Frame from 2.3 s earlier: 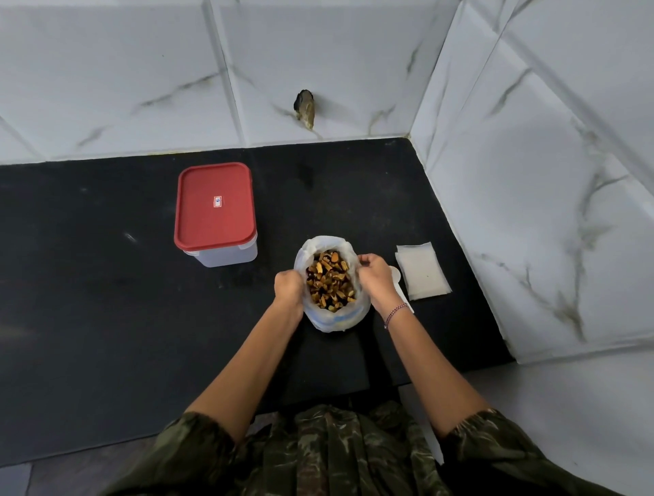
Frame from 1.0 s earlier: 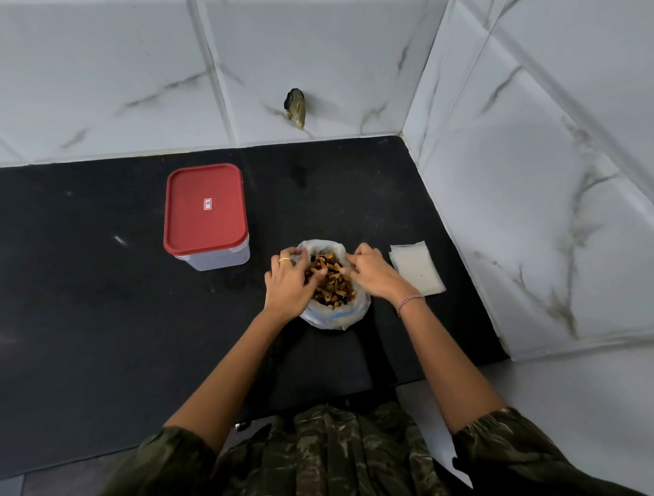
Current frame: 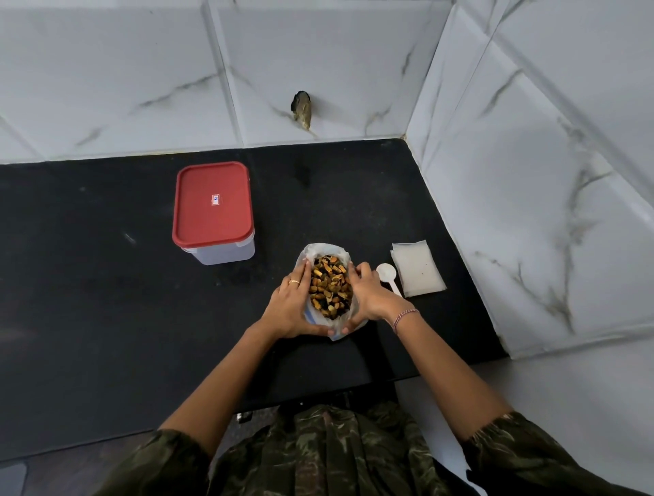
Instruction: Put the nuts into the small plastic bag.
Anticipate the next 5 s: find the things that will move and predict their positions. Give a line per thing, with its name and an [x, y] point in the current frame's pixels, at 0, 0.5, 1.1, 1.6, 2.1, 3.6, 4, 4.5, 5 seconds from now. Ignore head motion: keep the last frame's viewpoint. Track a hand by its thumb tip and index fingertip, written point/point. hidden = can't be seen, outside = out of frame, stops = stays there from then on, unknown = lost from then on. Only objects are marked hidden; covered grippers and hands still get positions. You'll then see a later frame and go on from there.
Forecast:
white plastic bag of nuts: [330, 289] [335, 283] [340, 281] [340, 279] [342, 290] stops
small clear zip bag: [418, 268] [418, 268] [418, 268] [418, 268] [415, 269] [374, 243] [346, 243] [315, 247] [312, 254]
left hand: [338, 332]/[308, 258] [342, 322]/[315, 244] [349, 324]/[319, 246] [346, 312]/[317, 236] [377, 261]/[347, 230] [347, 230]/[352, 230] [328, 230]/[334, 221] [340, 252]/[299, 221] [325, 268]/[294, 235]
right hand: [340, 331]/[348, 260] [354, 320]/[350, 244] [364, 304]/[348, 239] [362, 307]/[351, 235] [392, 252]/[405, 224] [399, 229]/[399, 225] [367, 231]/[367, 227] [327, 250]/[332, 234] [311, 232]/[313, 248]

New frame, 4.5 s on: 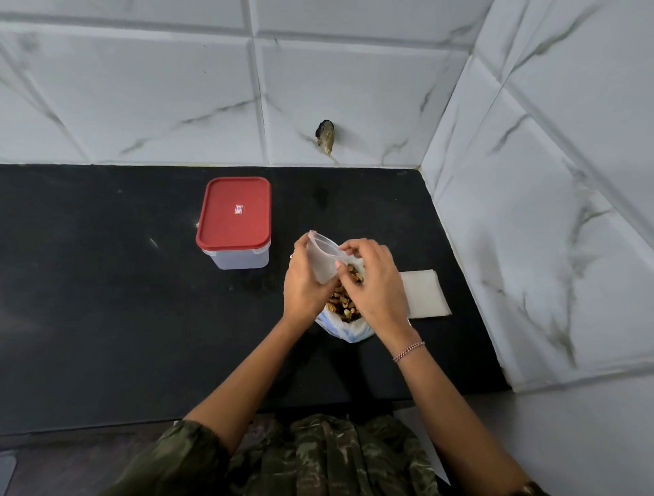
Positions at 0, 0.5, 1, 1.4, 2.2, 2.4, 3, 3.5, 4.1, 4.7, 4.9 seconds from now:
small clear zip bag: [326, 258] [322, 264] [319, 264] [315, 276] [299, 302] [302, 307] [317, 318] [324, 318] [325, 316] [315, 287] [316, 283]
white plastic measuring spoon: [400, 296] [400, 296] [400, 296] [398, 296] [395, 297] [382, 280] [361, 284] [364, 286] [372, 288] [371, 274] [346, 269]
left hand: [350, 265]/[313, 233] [333, 280]/[308, 246] [335, 273]/[318, 247] [334, 281]/[317, 255] [323, 310]/[305, 279] [326, 316]/[309, 286] [333, 326]/[327, 299] [339, 326]/[333, 299] [343, 322]/[332, 298] [336, 298]/[317, 270] [333, 293]/[316, 265]
right hand: [337, 260]/[343, 246] [324, 243]/[325, 259] [306, 271]/[319, 263] [339, 253]/[336, 247] [400, 303]/[408, 299] [384, 286]/[389, 284] [367, 284]/[364, 278] [369, 282]/[369, 284] [378, 284]/[381, 296] [376, 276]/[374, 280] [355, 269]/[352, 272]

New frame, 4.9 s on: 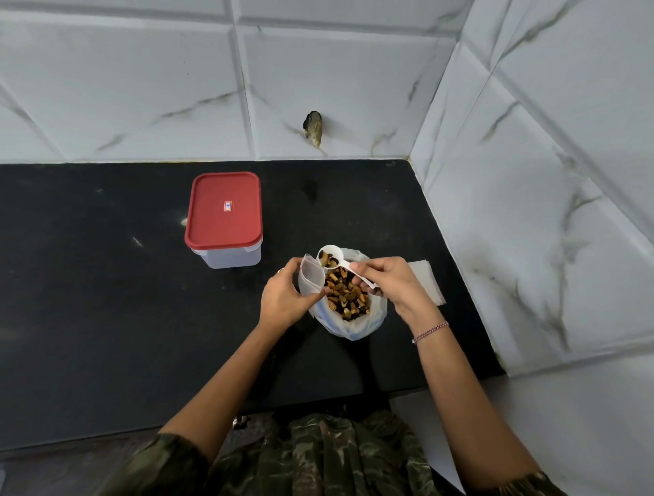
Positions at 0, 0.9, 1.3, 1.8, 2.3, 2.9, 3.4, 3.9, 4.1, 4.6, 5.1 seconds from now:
small clear zip bag: [312, 279] [312, 268] [302, 281] [306, 298] [314, 295] [320, 297] [320, 297] [318, 301] [319, 301] [320, 299] [323, 297]
white plastic measuring spoon: [343, 265] [332, 259] [374, 275] [364, 280] [364, 281] [364, 281] [370, 286] [371, 266] [364, 267] [365, 284] [369, 285]
left hand: [329, 288]/[311, 261] [336, 276]/[316, 253] [324, 288]/[305, 263] [329, 312]/[311, 280] [339, 311]/[319, 282] [344, 310]/[326, 284] [346, 310]/[328, 284] [344, 316]/[327, 290] [340, 318]/[326, 291] [340, 320]/[328, 290] [342, 314]/[329, 286]
right hand: [351, 264]/[348, 267] [338, 261]/[337, 258] [380, 272]/[378, 266] [369, 282]/[368, 277] [368, 273]/[367, 277] [367, 276]/[367, 278] [374, 279]/[375, 288] [375, 261]/[372, 257] [369, 265]/[365, 258] [370, 283]/[366, 277] [372, 280]/[373, 280]

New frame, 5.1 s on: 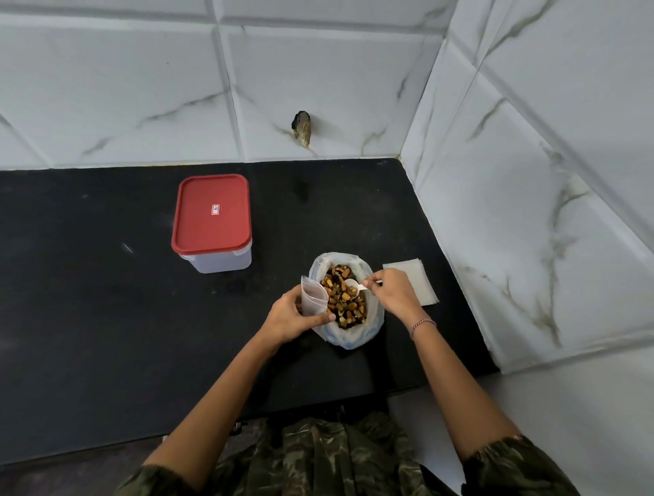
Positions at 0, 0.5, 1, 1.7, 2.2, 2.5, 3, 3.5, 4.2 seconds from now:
small clear zip bag: [314, 300] [312, 300] [309, 285] [304, 279] [306, 277] [302, 285] [298, 292] [309, 296] [311, 296]
white plastic measuring spoon: [361, 286] [363, 286] [345, 269] [315, 276] [323, 273] [351, 267] [353, 293] [353, 274] [360, 284]
left hand: [334, 316]/[321, 288] [330, 316]/[317, 289] [318, 300]/[308, 272] [314, 293]/[310, 269] [332, 285]/[310, 261] [323, 293]/[302, 269] [318, 298]/[302, 276] [326, 306]/[313, 282] [331, 305]/[317, 280]
right hand: [364, 281]/[365, 281] [373, 284]/[368, 287] [352, 269]/[346, 270] [325, 283]/[321, 277] [329, 277]/[327, 267] [362, 276]/[357, 261] [372, 308]/[359, 289] [359, 274]/[354, 267] [366, 281]/[370, 291]

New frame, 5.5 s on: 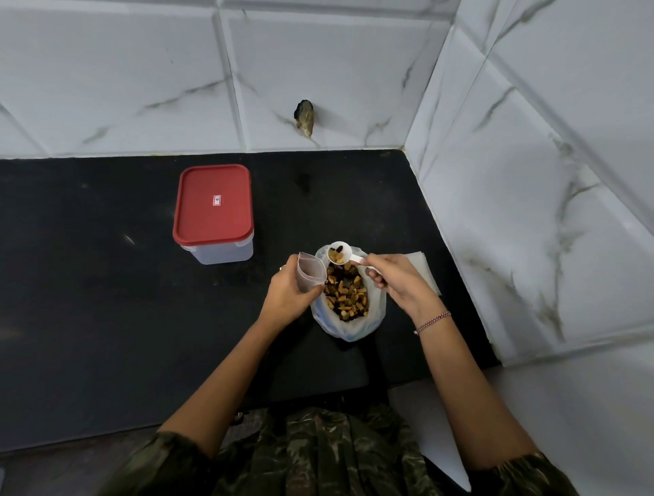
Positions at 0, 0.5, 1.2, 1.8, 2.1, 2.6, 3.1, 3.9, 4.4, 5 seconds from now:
small clear zip bag: [311, 274] [309, 267] [305, 264] [256, 278] [248, 285] [251, 287] [270, 285] [273, 284] [265, 283] [263, 283]
white plastic measuring spoon: [353, 258] [326, 262] [326, 261] [294, 286] [286, 296] [288, 302] stops
left hand: [323, 285]/[311, 259] [329, 274]/[314, 255] [324, 271]/[309, 251] [280, 280]/[257, 265] [272, 285]/[247, 273] [275, 287]/[254, 272] [263, 286]/[260, 287] [257, 275]/[258, 270] [250, 269]/[252, 268] [244, 268]/[246, 269]
right hand: [360, 262]/[355, 268] [335, 262]/[331, 251] [334, 269]/[329, 258] [298, 291]/[299, 280] [291, 298]/[294, 290] [268, 286]/[266, 268] [289, 274]/[286, 274] [268, 271]/[267, 257] [254, 270]/[257, 267] [257, 269]/[260, 265]

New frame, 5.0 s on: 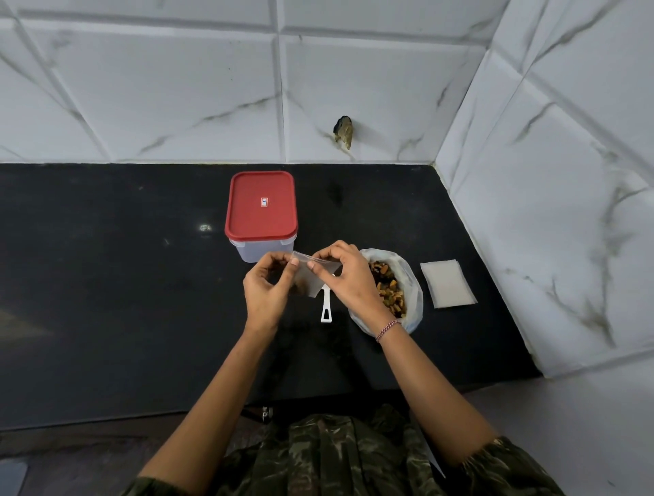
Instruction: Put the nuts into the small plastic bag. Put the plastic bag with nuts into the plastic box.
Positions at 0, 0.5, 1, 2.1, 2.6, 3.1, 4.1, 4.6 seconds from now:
small clear zip bag: [312, 275] [311, 276] [312, 278] [294, 280] [274, 282] [270, 282] [270, 272] [272, 282]
left hand: [296, 259]/[297, 261] [301, 262]/[302, 263] [303, 264]/[304, 263] [274, 263]/[285, 269] [255, 268]/[263, 278] [254, 264]/[249, 259] [271, 298]/[269, 272] [317, 284]/[314, 261]
right hand: [307, 262]/[309, 259] [311, 265]/[312, 261] [314, 268]/[316, 261] [313, 257]/[309, 265] [286, 260]/[286, 267] [282, 255]/[287, 258] [276, 291]/[271, 269] [331, 275]/[323, 256]

